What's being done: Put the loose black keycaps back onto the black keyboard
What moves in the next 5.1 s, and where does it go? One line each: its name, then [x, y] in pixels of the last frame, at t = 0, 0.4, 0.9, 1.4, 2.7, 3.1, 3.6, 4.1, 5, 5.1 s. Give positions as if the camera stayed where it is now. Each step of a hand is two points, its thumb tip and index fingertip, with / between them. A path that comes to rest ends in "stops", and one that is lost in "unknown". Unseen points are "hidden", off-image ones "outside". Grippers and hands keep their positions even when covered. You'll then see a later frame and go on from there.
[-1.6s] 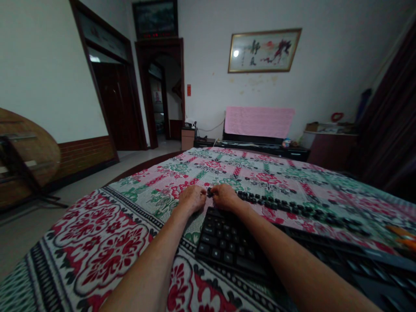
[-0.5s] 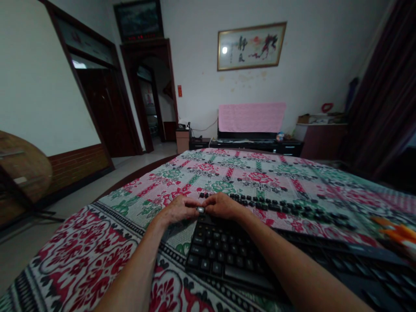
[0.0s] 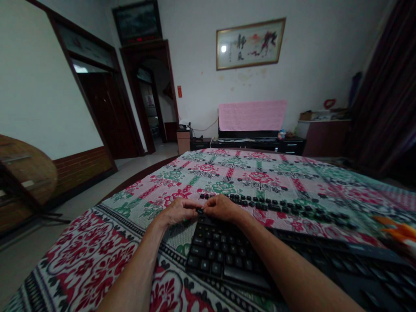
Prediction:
black keycap: [200, 211] [200, 211] [200, 211] [199, 210] [200, 211] [200, 211] [199, 209] [199, 228] stops
left hand: [197, 215]/[203, 208] [196, 214]/[202, 206] [196, 213]/[201, 205] [197, 213]/[201, 208] [195, 212]/[197, 215] [194, 213]/[196, 217] [195, 212]/[196, 216] [195, 207]/[194, 215] [197, 231]/[194, 230] [197, 231]/[194, 230]
right hand: [206, 211]/[205, 215] [205, 210]/[205, 215] [205, 210]/[206, 216] [204, 213]/[202, 213] [201, 207]/[198, 206] [203, 208]/[199, 205] [203, 212]/[201, 211] [207, 234]/[203, 236] [202, 228]/[205, 235] [204, 228]/[206, 235]

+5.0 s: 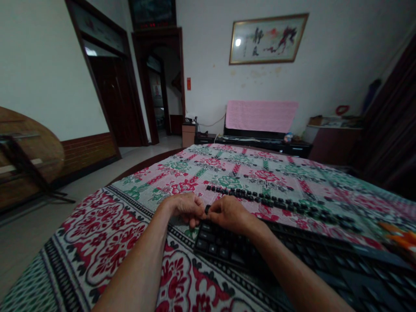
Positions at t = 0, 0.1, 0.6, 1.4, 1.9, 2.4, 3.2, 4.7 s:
left hand: [206, 218]/[202, 218] [206, 219]/[202, 217] [207, 219]/[205, 217] [208, 217]/[205, 217] [207, 217]/[204, 216] [208, 217]/[204, 216] [208, 218]/[204, 216] [202, 197]/[200, 196]
right hand: [212, 216]/[214, 222] [214, 216]/[214, 222] [216, 217]/[215, 224] [215, 220]/[219, 227] [213, 221]/[215, 226] [216, 219]/[220, 226] [215, 222]/[217, 226] [253, 204]/[245, 209]

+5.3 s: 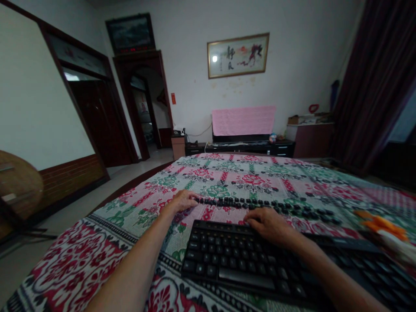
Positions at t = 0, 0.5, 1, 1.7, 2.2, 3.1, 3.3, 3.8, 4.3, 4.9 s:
black keycap: [197, 199] [194, 203] [195, 204] [194, 211] [200, 212] [201, 212] [201, 211] [198, 227] stops
left hand: [197, 204]/[200, 199] [194, 209]/[194, 204] [196, 210]/[195, 205] [194, 216]/[195, 212] [200, 219]/[202, 213] [199, 212]/[199, 212] [200, 213]/[200, 213] [188, 224]/[189, 226] [194, 229]/[193, 230] [193, 228]/[194, 230]
right hand: [251, 219]/[247, 225] [249, 220]/[246, 227] [249, 220]/[244, 225] [215, 216]/[209, 220] [203, 213]/[202, 211] [205, 216]/[202, 209] [206, 214]/[202, 210] [203, 228]/[201, 232] [203, 230]/[196, 233] [201, 231]/[196, 230]

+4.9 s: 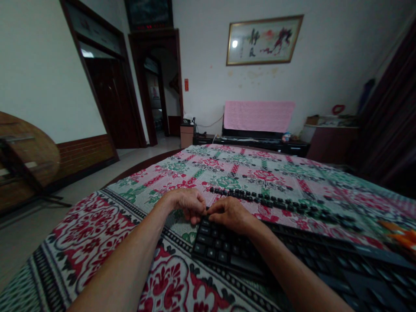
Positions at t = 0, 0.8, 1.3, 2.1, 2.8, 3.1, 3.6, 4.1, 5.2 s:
black keycap: [207, 214] [206, 214] [207, 214] [206, 213] [207, 214] [208, 212] [212, 207] [211, 203] [209, 205]
left hand: [204, 214]/[205, 216] [205, 215]/[205, 215] [205, 216]/[204, 216] [207, 216]/[204, 217] [207, 217]/[204, 216] [207, 214]/[204, 215] [209, 209]/[213, 206] [210, 199]/[213, 198] [209, 203]/[213, 201]
right hand: [213, 217]/[206, 216] [212, 217]/[208, 219] [213, 217]/[211, 219] [212, 217]/[210, 218] [212, 216]/[211, 219] [211, 215]/[212, 219] [217, 210]/[210, 210] [214, 203]/[213, 201] [213, 207]/[210, 206]

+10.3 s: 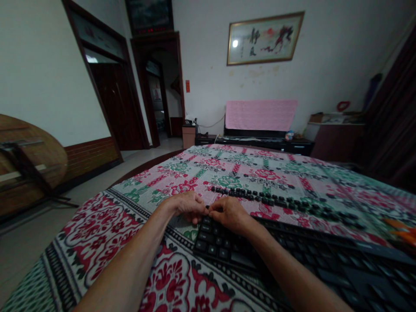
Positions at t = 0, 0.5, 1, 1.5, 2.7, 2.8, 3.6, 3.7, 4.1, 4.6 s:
black keycap: [207, 211] [207, 211] [209, 201] [208, 211] stops
left hand: [208, 213]/[203, 215] [205, 212]/[205, 216] [210, 198]/[207, 204] [206, 212]/[204, 215] [205, 213]/[205, 214] [205, 214]/[204, 215] [206, 213]/[204, 217] [206, 213]/[204, 217] [206, 213]/[204, 216] [206, 214]/[201, 216]
right hand: [214, 213]/[209, 215] [212, 215]/[207, 214] [213, 204]/[210, 201] [215, 213]/[213, 220] [214, 212]/[215, 219] [214, 211]/[215, 219] [212, 209]/[215, 218] [213, 210]/[215, 218] [212, 213]/[210, 216] [215, 208]/[214, 216]

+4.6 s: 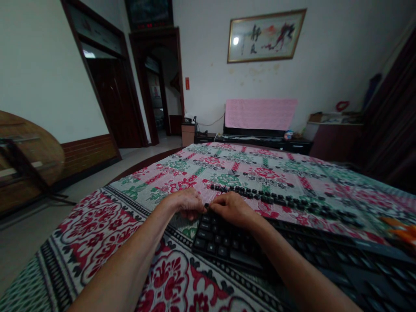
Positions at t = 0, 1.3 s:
left hand: [205, 212]/[200, 214] [201, 200]/[206, 202]
right hand: [215, 206]/[214, 214] [256, 210]/[248, 213]

